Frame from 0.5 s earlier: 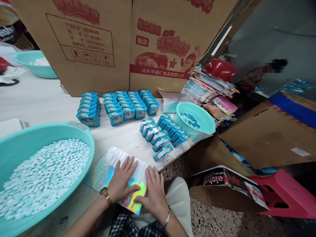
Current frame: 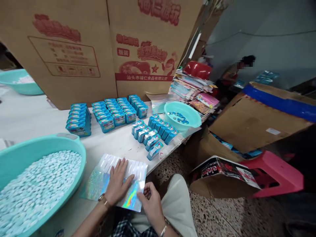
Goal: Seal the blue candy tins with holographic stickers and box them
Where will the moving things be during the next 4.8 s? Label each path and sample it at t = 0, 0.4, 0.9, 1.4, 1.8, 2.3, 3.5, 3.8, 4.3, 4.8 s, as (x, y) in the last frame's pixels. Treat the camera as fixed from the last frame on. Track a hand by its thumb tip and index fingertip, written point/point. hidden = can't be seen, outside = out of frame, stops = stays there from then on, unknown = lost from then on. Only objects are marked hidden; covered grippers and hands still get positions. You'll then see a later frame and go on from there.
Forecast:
holographic sticker sheet: (118, 183) (115, 181) (123, 190) (122, 189) (141, 196) (180, 190) (174, 214) (132, 193) (132, 195) (129, 195)
left hand: (131, 174)/(129, 161) (131, 175)/(126, 159) (138, 171)/(129, 151) (139, 172)/(129, 153) (144, 197)/(139, 160) (131, 176)/(120, 156) (143, 182)/(140, 187) (128, 163)/(125, 165) (131, 165)/(126, 169) (120, 159)/(117, 164)
right hand: (139, 192)/(142, 191) (145, 177)/(140, 172) (150, 174)/(145, 163) (146, 176)/(141, 169) (155, 175)/(153, 162) (208, 176)/(200, 168) (208, 184)/(204, 188) (157, 165)/(156, 168) (139, 172)/(136, 163) (135, 164)/(133, 163)

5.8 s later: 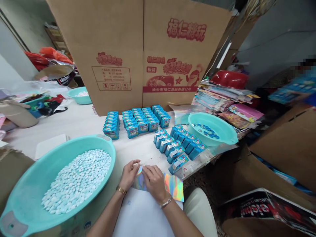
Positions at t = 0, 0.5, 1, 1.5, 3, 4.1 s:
holographic sticker sheet: (147, 207) (145, 201) (143, 200) (139, 198) (136, 184) (136, 184)
holographic sticker strip: hidden hidden hidden (173, 178) (203, 149) (199, 148)
left hand: (141, 164)/(141, 162) (141, 162)/(141, 158) (140, 159)/(141, 154) (156, 160)/(162, 161) (201, 149)/(204, 156) (197, 149)/(198, 156)
right hand: (144, 172)/(140, 168) (145, 170)/(142, 165) (146, 169)/(142, 170) (182, 173)/(183, 178) (209, 141)/(208, 145) (204, 143)/(202, 143)

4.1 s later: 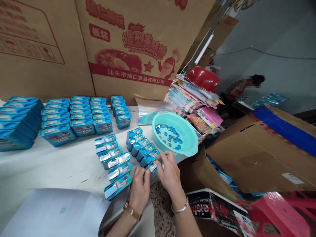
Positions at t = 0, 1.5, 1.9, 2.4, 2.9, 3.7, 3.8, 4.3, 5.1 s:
holographic sticker sheet: (59, 215) (59, 215) outside outside outside (148, 200) (150, 205) (135, 220) (137, 217)
row of sealed blue candy tins: (114, 165) (81, 169) (73, 174) stops
left hand: (148, 170)/(149, 181) (65, 149)/(64, 138) outside outside outside (150, 196)/(149, 197) (154, 190)/(151, 200) (147, 180)/(140, 190) (140, 175)/(141, 168)

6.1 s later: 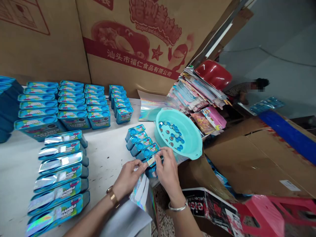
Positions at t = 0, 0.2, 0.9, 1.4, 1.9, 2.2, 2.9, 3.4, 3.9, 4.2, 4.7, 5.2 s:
holographic sticker sheet: (134, 211) (133, 212) (130, 228) (129, 216) (131, 207) (133, 202) (137, 206) (125, 231) (125, 226) (126, 227) (124, 225) (124, 218)
holographic sticker strip: hidden hidden hidden (151, 184) (143, 158) (144, 154) stops
left hand: (147, 163)/(143, 173) (145, 163)/(143, 170) (137, 183)/(139, 166) (133, 170)/(139, 171) (140, 159)/(139, 167) (141, 155)/(139, 163) (139, 158)/(138, 165) (129, 178)/(135, 161) (128, 177)/(132, 162) (130, 177)/(133, 162) (130, 175)/(135, 162) (129, 172)/(133, 160)
right hand: (159, 155)/(157, 158) (160, 154)/(160, 151) (143, 197)/(136, 193) (154, 182)/(152, 188) (151, 150)/(150, 154) (153, 147)/(151, 150) (156, 147)/(153, 142) (135, 190)/(129, 183) (135, 198)/(129, 187) (135, 197)/(130, 185) (136, 195)/(130, 196) (134, 187)/(129, 179)

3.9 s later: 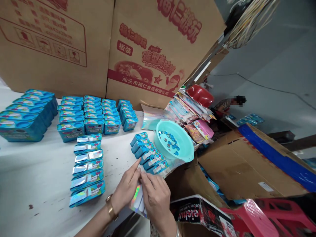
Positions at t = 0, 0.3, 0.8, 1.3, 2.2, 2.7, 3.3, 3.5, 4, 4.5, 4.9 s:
holographic sticker sheet: (138, 201) (139, 202) (138, 201) (137, 197) (140, 200) (139, 196) (143, 175) (140, 186) (143, 182) (142, 184) (138, 202)
holographic sticker strip: hidden hidden hidden hidden (155, 170) (149, 156) (150, 155) (143, 149) (144, 148) stops
left hand: (139, 168)/(140, 159) (140, 168)/(140, 160) (140, 167)/(141, 160) (139, 165)/(140, 159) (140, 170)/(147, 166) (139, 160)/(146, 170) (145, 152)/(144, 163) (139, 150)/(139, 159) (140, 148)/(138, 157) (141, 148)/(140, 157) (144, 161)/(142, 166)
right hand: (145, 180)/(141, 173) (146, 180)/(142, 172) (146, 178)/(142, 179) (144, 174)/(140, 169) (159, 160)/(158, 166) (157, 146)/(158, 152) (154, 148)/(154, 153) (149, 144)/(150, 148) (151, 143)/(150, 147) (150, 145)/(151, 143) (169, 161)/(166, 155)

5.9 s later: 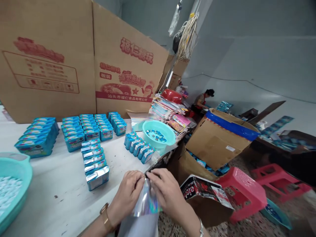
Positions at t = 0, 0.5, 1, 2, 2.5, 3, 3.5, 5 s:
holographic sticker sheet: (143, 207) (141, 204) (137, 188) (135, 162) (137, 164) (136, 171) (138, 176) (132, 196)
holographic sticker strip: hidden hidden (145, 155) (129, 137) stops
left hand: (144, 176)/(143, 187) (143, 173)/(143, 182) (134, 168)/(139, 160) (125, 137)/(127, 144) (127, 139)/(129, 146) (128, 139)/(128, 148) (129, 145)/(130, 151) (128, 161)/(141, 164)
right hand: (155, 182)/(147, 175) (149, 180)/(144, 178) (152, 153)/(151, 157) (133, 134)/(134, 137) (133, 135)/(134, 138) (135, 136)/(133, 135) (139, 143)/(137, 144) (148, 151)/(149, 155)

